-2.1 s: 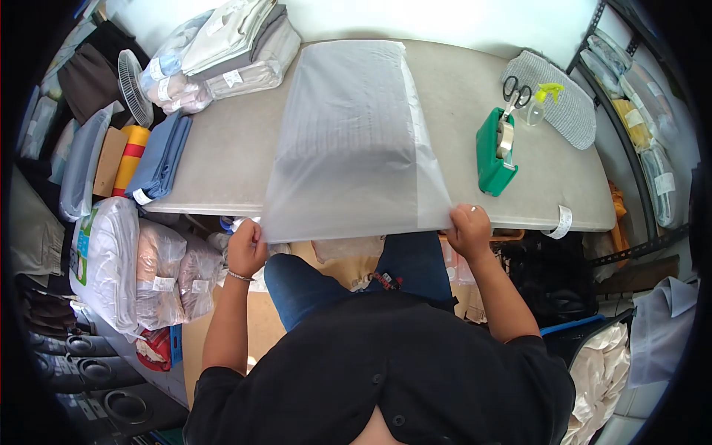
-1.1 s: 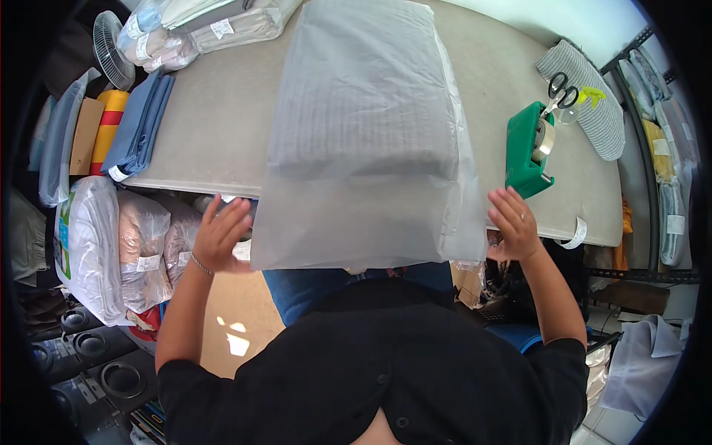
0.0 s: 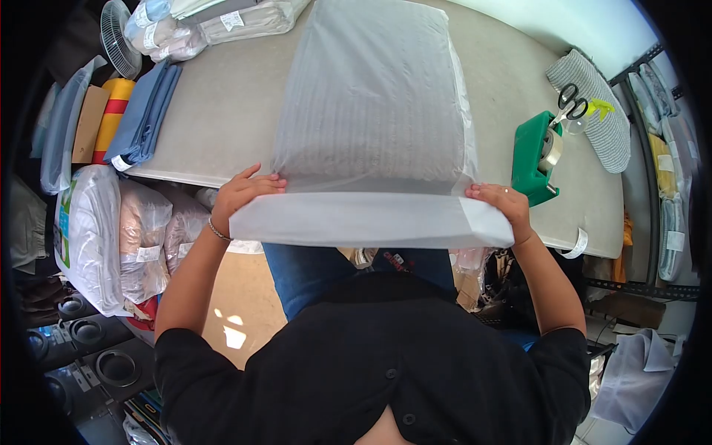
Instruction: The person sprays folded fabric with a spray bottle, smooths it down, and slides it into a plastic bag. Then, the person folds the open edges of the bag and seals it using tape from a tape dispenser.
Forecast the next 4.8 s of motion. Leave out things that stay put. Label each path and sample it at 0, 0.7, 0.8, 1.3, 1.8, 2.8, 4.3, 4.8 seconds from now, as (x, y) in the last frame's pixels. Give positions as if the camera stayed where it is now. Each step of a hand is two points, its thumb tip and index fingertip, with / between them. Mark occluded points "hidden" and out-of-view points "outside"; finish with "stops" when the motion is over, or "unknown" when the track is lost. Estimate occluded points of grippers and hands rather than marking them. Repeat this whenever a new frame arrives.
translucent plastic bag with folded grey fabric: (376, 117) (375, 101) (376, 102) (381, 101) (390, 104) (377, 147) (363, 114) (361, 100)
left hand: (271, 201)/(280, 190) (252, 158)/(257, 168) (247, 159)/(247, 161) (391, 169)/(371, 153) (392, 136)/(378, 130) (354, 263)/(374, 214) (273, 217)/(278, 207) (247, 166)/(247, 153)
right hand: (478, 208)/(475, 191) (496, 168)/(477, 181) (496, 168)/(477, 182) (498, 169)/(480, 185) (486, 166)/(508, 143) (421, 285)/(430, 288) (443, 214)/(414, 206) (443, 176)/(411, 197)

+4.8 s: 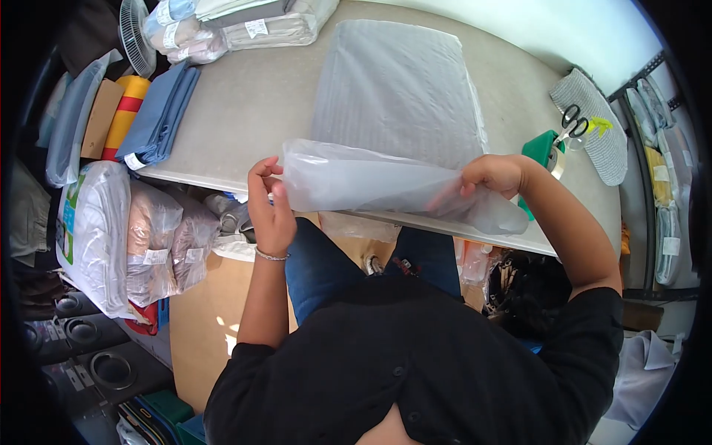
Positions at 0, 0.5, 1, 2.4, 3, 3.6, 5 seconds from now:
translucent plastic bag with folded grey fabric: (397, 117) (400, 117) (407, 118) (416, 116) (422, 114) (423, 109) (417, 111)
left hand: (283, 172)/(281, 159) (276, 131)/(280, 144) (434, 162)/(420, 141) (429, 140)/(415, 133) (426, 133)/(409, 130) (418, 128)/(402, 128) (416, 128)/(401, 128)
right hand: (466, 189)/(436, 207) (456, 180)/(448, 193) (456, 180)/(439, 200) (495, 215)/(496, 203) (509, 185)/(499, 188) (488, 212)/(497, 209) (490, 191)/(485, 193)

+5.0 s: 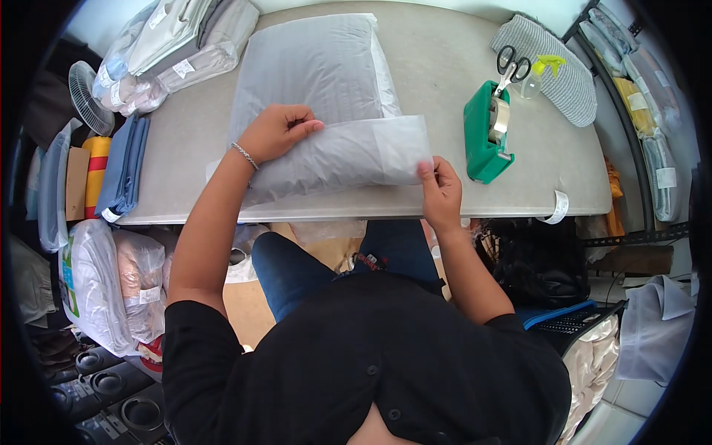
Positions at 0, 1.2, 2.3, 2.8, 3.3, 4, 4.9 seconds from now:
translucent plastic bag with folded grey fabric: (316, 106) (321, 132) (335, 130) (333, 131) (336, 132) (334, 134) (304, 137)
strip of clear tape: hidden hidden (506, 135) (508, 144) (503, 167) (487, 191) (307, 173)
left hand: (318, 123)/(307, 127) (327, 171)/(309, 168) (294, 178)/(277, 180) stops
right hand: (420, 164)/(416, 167) (380, 162)/(407, 156) (519, 128)/(507, 135) (517, 132)/(503, 136) (517, 176)/(504, 172) (488, 179)/(490, 189) (315, 167)/(341, 154)

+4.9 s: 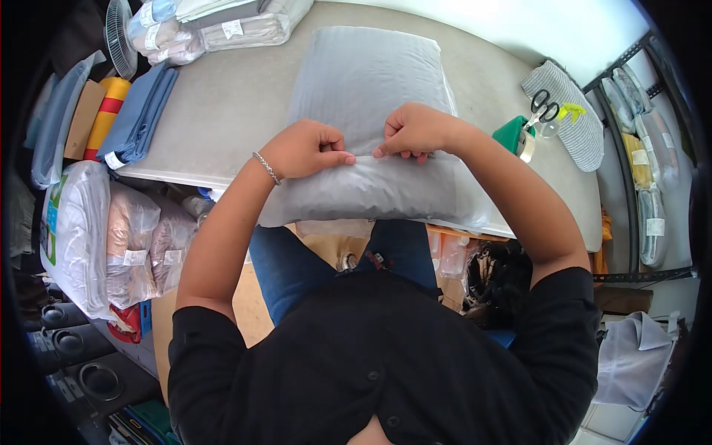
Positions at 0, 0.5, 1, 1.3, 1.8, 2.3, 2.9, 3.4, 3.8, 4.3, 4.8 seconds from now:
translucent plastic bag with folded grey fabric: (372, 122) (371, 123) (372, 123) (371, 123) (370, 121) (367, 121) (367, 123) (375, 127) (371, 124) (349, 131) (349, 126)
right hand: (376, 153)/(403, 147) (380, 155)/(403, 146) (383, 160)/(409, 147) (425, 160)/(443, 139) (397, 153)/(391, 129) (363, 155)/(360, 129) (458, 165)/(455, 137) (532, 164)/(522, 173) (382, 191)/(379, 152) (328, 207)/(329, 153) (327, 205)/(329, 151)

